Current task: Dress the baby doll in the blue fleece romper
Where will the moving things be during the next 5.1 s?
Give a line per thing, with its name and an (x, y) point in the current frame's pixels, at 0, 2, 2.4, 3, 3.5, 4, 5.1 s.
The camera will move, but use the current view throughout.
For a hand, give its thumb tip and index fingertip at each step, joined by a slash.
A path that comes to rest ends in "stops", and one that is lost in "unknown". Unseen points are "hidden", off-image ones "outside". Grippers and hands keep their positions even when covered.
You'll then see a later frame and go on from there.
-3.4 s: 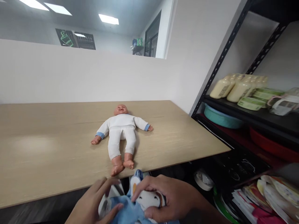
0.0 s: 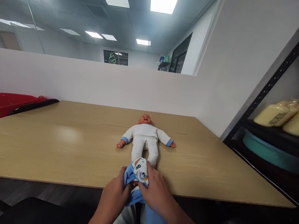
baby doll: (145, 137) (145, 137) (145, 137) (145, 137) (145, 137) (145, 137) (146, 128)
blue fleece romper: (139, 190) (144, 179) (143, 182) (146, 181) (152, 190) (152, 188) (148, 154)
left hand: (132, 180)/(132, 175) (129, 165)/(134, 161) (125, 160)/(127, 162) (131, 150)/(128, 155) (153, 191)/(154, 175) (152, 170)/(153, 168) (148, 149)/(151, 145)
right hand: (141, 182)/(143, 163) (155, 180)/(151, 171) (157, 181)/(156, 172) (156, 213)/(150, 167) (158, 181)/(156, 172) (162, 175)/(160, 171) (156, 161)/(151, 150)

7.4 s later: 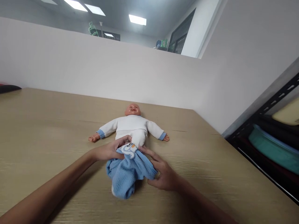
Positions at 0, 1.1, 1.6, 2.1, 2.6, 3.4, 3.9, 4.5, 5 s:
blue fleece romper: (129, 169) (131, 165) (129, 176) (134, 177) (134, 173) (143, 168) (142, 165) (143, 166) (140, 157)
left hand: (129, 160)/(133, 146) (133, 154)/(143, 142) (132, 140)/(140, 138) (132, 160)/(139, 149) unknown
right hand: (147, 181)/(137, 165) (148, 177)/(141, 158) (145, 195)/(136, 170) (152, 173)/(149, 161) (151, 160)/(150, 158) (154, 151)/(149, 145) (155, 145)/(153, 142) (154, 149)/(149, 146) (150, 143)/(148, 141)

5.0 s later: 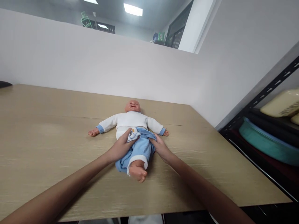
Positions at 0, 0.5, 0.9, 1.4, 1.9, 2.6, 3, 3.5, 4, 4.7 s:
baby doll: (132, 127) (132, 126) (132, 126) (131, 127) (131, 128) (133, 128) (131, 128) (133, 127) (133, 127) (135, 133)
blue fleece romper: (138, 150) (137, 145) (135, 147) (132, 143) (133, 145) (132, 139) (131, 140) (133, 140) (132, 138) (134, 146)
left hand: (140, 137)/(139, 132) (135, 136)/(136, 132) (128, 141)/(126, 132) (118, 131)/(114, 133) (122, 133)/(121, 132) (127, 122)/(127, 124) (123, 119)/(122, 121) (118, 137)/(119, 131) (119, 131)/(124, 132) (120, 129)/(119, 132)
right hand: (147, 137)/(146, 135) (145, 132)/(144, 132) (147, 139)/(145, 133) (142, 121)/(142, 123) (142, 129)/(144, 130) (145, 122)/(143, 124) (142, 117)/(143, 121) (150, 136)/(150, 133) (152, 130)/(150, 130) (155, 131)/(153, 130)

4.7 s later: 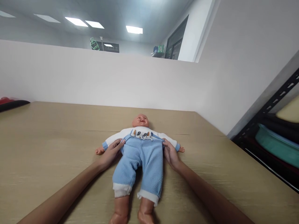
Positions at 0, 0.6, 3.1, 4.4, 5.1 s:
blue fleece romper: (141, 159) (140, 160) (138, 161) (135, 163) (135, 160)
left hand: (126, 142)/(126, 145) (125, 141)/(123, 142) (108, 145)/(107, 149) (155, 136)/(155, 136) (148, 132)/(149, 132)
right hand: (162, 142)/(160, 142) (158, 134)/(157, 131) (130, 128)/(133, 127) (169, 143)/(174, 133) (145, 146)/(145, 136)

